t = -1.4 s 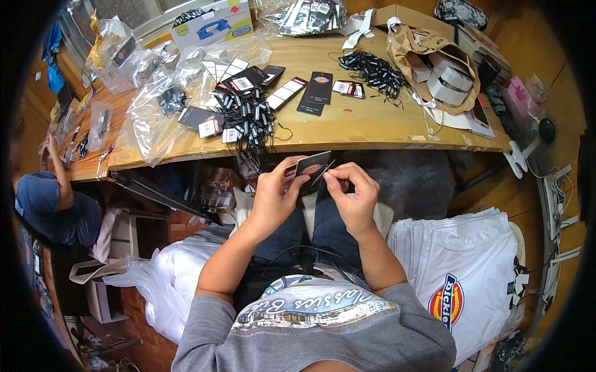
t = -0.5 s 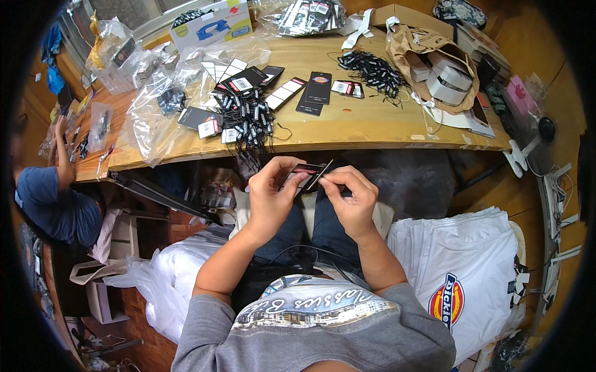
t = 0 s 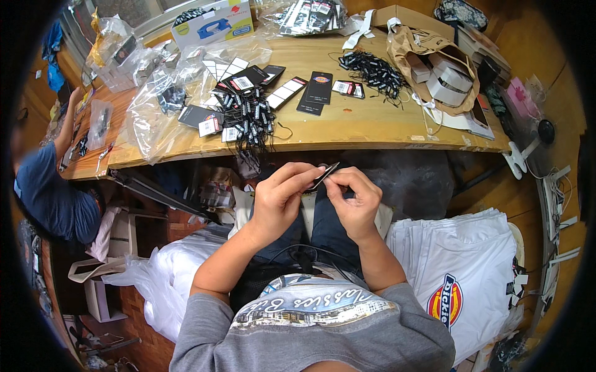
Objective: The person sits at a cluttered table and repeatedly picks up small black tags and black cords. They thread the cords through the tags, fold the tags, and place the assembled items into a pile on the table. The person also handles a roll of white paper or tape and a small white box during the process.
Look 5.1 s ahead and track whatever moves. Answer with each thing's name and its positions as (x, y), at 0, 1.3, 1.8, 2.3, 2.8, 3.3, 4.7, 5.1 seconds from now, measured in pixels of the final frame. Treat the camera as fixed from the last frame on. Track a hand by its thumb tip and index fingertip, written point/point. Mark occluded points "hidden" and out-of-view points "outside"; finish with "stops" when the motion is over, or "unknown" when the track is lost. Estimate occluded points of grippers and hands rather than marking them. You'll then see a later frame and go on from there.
bunch of black hang tags with cord: (322, 177) (309, 209) (320, 183) (318, 196) (313, 207) (311, 222) (264, 69) (264, 69)
black Dickies logo tag: (319, 87) (319, 87) (319, 87) (319, 87) (319, 87) (319, 87) (323, 79) (316, 60)
long tag with white label panels: (286, 92) (286, 92) (286, 92) (286, 92) (286, 92) (286, 92) (294, 78) (309, 53)
left hand: (306, 183)/(319, 170) (300, 182)/(298, 178) (272, 156)/(269, 144) (315, 185)/(321, 174) (319, 191)/(318, 174) (329, 209)/(327, 169) (301, 77)/(290, 72) (305, 40)/(309, 43)
right hand: (326, 183)/(333, 181) (321, 195)/(315, 181) (332, 192)/(334, 178) (337, 189)/(337, 179) (334, 193)/(334, 187) (335, 204)/(334, 198) (324, 70)/(331, 62) (323, 45)/(326, 39)

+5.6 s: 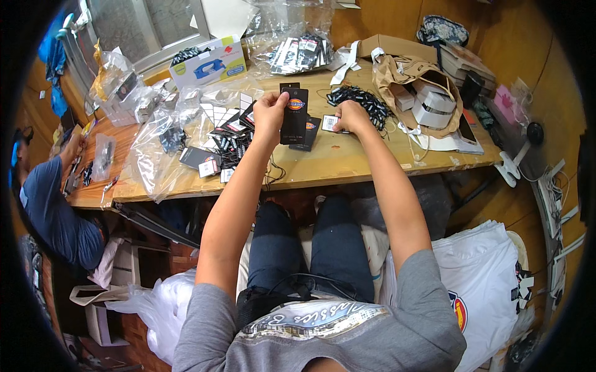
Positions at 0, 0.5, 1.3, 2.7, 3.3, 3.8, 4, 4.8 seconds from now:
black Dickies logo tag: (293, 116) (321, 133) (311, 167) (301, 185) (318, 226) (309, 224) (307, 221) (313, 209)
long tag with white label panels: (289, 102) (315, 120) (309, 167) hidden hidden (296, 207) stops
small barcode tag: (332, 124) (326, 114) (307, 138) (298, 160) (322, 204) (313, 200) (315, 201) (322, 203)
black cord with plastic seal: hidden hidden (371, 108) (375, 147) (365, 165) (335, 213) (333, 212) (334, 224)
left hand: (287, 94)/(288, 98) (320, 109)/(317, 110) (302, 134)/(310, 133) (293, 159)/(300, 153) (314, 202)/(319, 199) (308, 201)/(306, 190) (308, 204)/(306, 192) (310, 214)/(320, 200)
right hand: (336, 127)/(340, 119) (328, 101)/(327, 90) (371, 107)/(374, 106) (371, 153)/(369, 147) (386, 153)/(377, 149) (335, 199)/(344, 189) (330, 201)/(331, 199) (331, 205)/(333, 205)

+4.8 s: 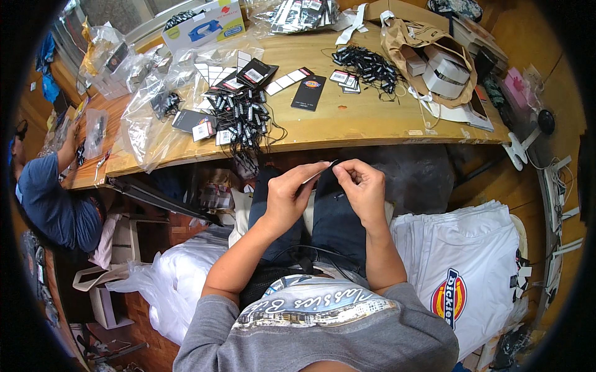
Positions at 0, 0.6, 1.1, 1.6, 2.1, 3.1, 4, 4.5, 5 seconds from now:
black Dickies logo tag: (317, 174) (303, 164) (321, 172) (321, 183) (322, 176) (295, 193) (327, 195) (316, 209) (316, 214)
long tag with white label panels: (300, 169) (302, 168) (311, 177) (303, 182) (318, 178) (284, 204) (310, 212) (310, 218) (311, 220)
small barcode tag: (327, 167) (329, 172) (326, 177) (329, 174) (325, 174) (297, 181) (328, 199) (321, 196) (312, 192)
black cord with plastic seal: (339, 191) (344, 177) (345, 184) (348, 182) (343, 186) (326, 186) (337, 186) (334, 189) (333, 193)
left hand: (314, 179)/(325, 163) (305, 174)/(310, 150) (311, 181)/(316, 166) (303, 173)/(305, 160) (309, 179)/(320, 164) (290, 166)/(291, 169) (320, 185)/(322, 175) (325, 189)/(319, 176) (328, 193)/(316, 171)
right hand: (337, 169)/(339, 170) (338, 170)/(339, 170) (333, 177)/(335, 179) (336, 175)/(339, 175) (329, 179)/(334, 179) (332, 190)/(330, 183) (344, 186)/(344, 179) (340, 188)/(339, 183) (337, 195)/(337, 190)

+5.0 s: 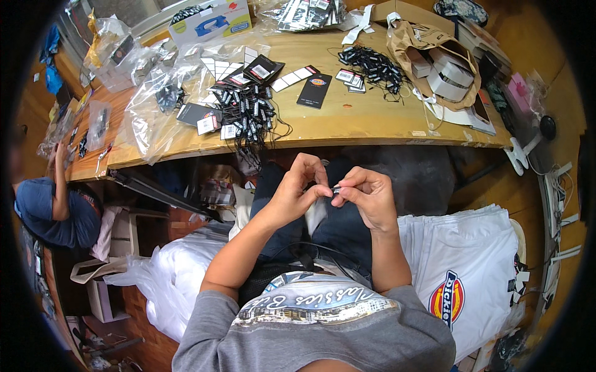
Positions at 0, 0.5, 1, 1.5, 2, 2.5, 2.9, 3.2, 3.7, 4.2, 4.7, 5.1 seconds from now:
black Dickies logo tag: (319, 210) (302, 196) hidden hidden hidden hidden hidden hidden hidden hidden hidden hidden
long tag with white label panels: (314, 216) (293, 205) (230, 55) stops
black cord with plastic seal: (336, 190) (332, 155) hidden hidden hidden hidden hidden hidden hidden hidden hidden hidden
black Dickies logo tag: (314, 90) (314, 90) (314, 90) (323, 95) (319, 70) (303, 98) (313, 109) (323, 120) (320, 122) (321, 125) (333, 119) (336, 151)
long tag with white label panels: (293, 78) (293, 78) (293, 78) (303, 78) (307, 73) (295, 114) (306, 127) (314, 135) (312, 140) (309, 146) hidden hidden
small barcode tag: (346, 75) (346, 75) (346, 75) (346, 75) (346, 75) (346, 82) (350, 81) (318, 103) (316, 105) (317, 106) (331, 104) (341, 133)
black cord with plastic seal: hidden hidden hidden hidden hidden hidden hidden hidden (375, 67) (388, 41) (387, 38) (382, 120)
left hand: (331, 190)/(320, 168) (317, 177)/(324, 168) (217, 65)/(231, 59) (309, 82)/(299, 72) (312, 54)/(313, 55) (289, 83)/(288, 76) (303, 96)/(304, 87) (311, 103)/(314, 95) (313, 110)/(312, 101) (315, 110)/(316, 104) (327, 106)/(330, 99) (338, 134)/(343, 127)
right hand: (340, 192)/(341, 187) (343, 153)/(340, 141) (280, 88)/(282, 79) (325, 86)/(332, 77) (328, 49)/(330, 46) (352, 92)/(354, 90) (354, 91)/(356, 87) (333, 123)/(330, 115) (378, 70)/(376, 69) (391, 40)/(389, 38) (394, 28)/(391, 25) (384, 121)/(380, 116)

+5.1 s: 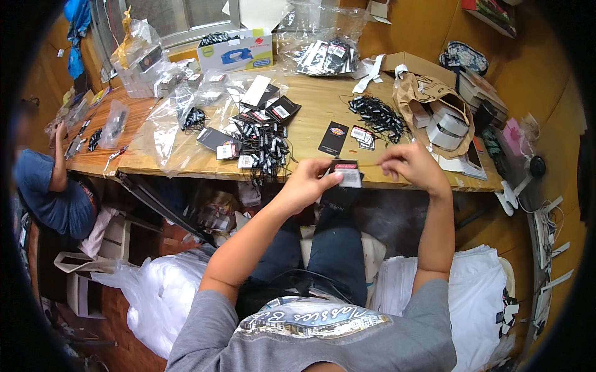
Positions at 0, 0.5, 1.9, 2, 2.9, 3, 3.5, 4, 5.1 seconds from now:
black Dickies logo tag: (342, 189) (329, 222) (313, 193) (317, 195) (334, 197) (333, 198) (333, 208) (333, 207) (326, 224)
long tag with white label panels: hidden hidden (305, 193) (309, 195) (323, 201) (323, 202) (323, 211) (328, 208) (318, 224)
small barcode tag: (346, 174) (334, 207) (326, 193) (329, 195) (337, 203) (337, 203) (340, 198) (337, 202) (331, 215)
black cord with plastic seal: (382, 166) (370, 169) (343, 202) (346, 204) (353, 212) (353, 212) (356, 208) (350, 216) (348, 207)
left hand: (344, 175)/(348, 170) (333, 208)/(338, 204) (320, 199)/(319, 184) (319, 200)/(320, 185) (325, 207)/(331, 187) (324, 209)/(334, 189) (321, 207)/(336, 190) (323, 206)/(330, 198) (307, 197)/(312, 193)
right hand: (384, 166)/(380, 162) (386, 157)/(379, 157) (335, 192)/(340, 191) (334, 193)/(340, 192) (341, 201)/(348, 200) (340, 201)/(347, 200) (342, 199)/(349, 199) (335, 206)/(343, 205) (353, 206)/(349, 200)

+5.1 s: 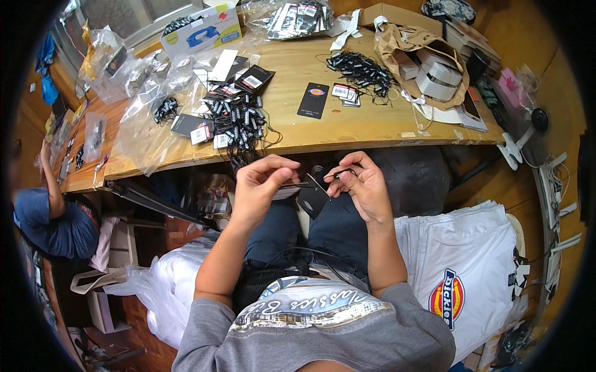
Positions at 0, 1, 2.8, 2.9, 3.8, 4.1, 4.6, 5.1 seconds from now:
black Dickies logo tag: (314, 197) (320, 206) (275, 100) stops
long tag with white label panels: (305, 197) (313, 209) hidden hidden hidden hidden hidden hidden
small barcode tag: (319, 186) hidden (274, 107) stops
black cord with plastic seal: (337, 175) (329, 188) hidden hidden hidden hidden hidden hidden
white banded stack of tags: (407, 66) (407, 66) (407, 66) (407, 66) (375, 126) (350, 151) (361, 168) (370, 154)
left hand: (289, 170)/(294, 164) (323, 185)/(313, 167) (308, 112)/(311, 100) (313, 113)/(315, 101) (355, 111)/(354, 104) (341, 124)/(336, 112) (350, 142)/(343, 129) (341, 126)/(333, 115)
right hand: (342, 173)/(338, 167) (333, 176)/(336, 183) (434, 174)/(420, 167) (429, 126)/(414, 115) (380, 166)/(394, 147) (342, 202)/(357, 148) (344, 203)/(361, 168) (349, 184)/(365, 160)

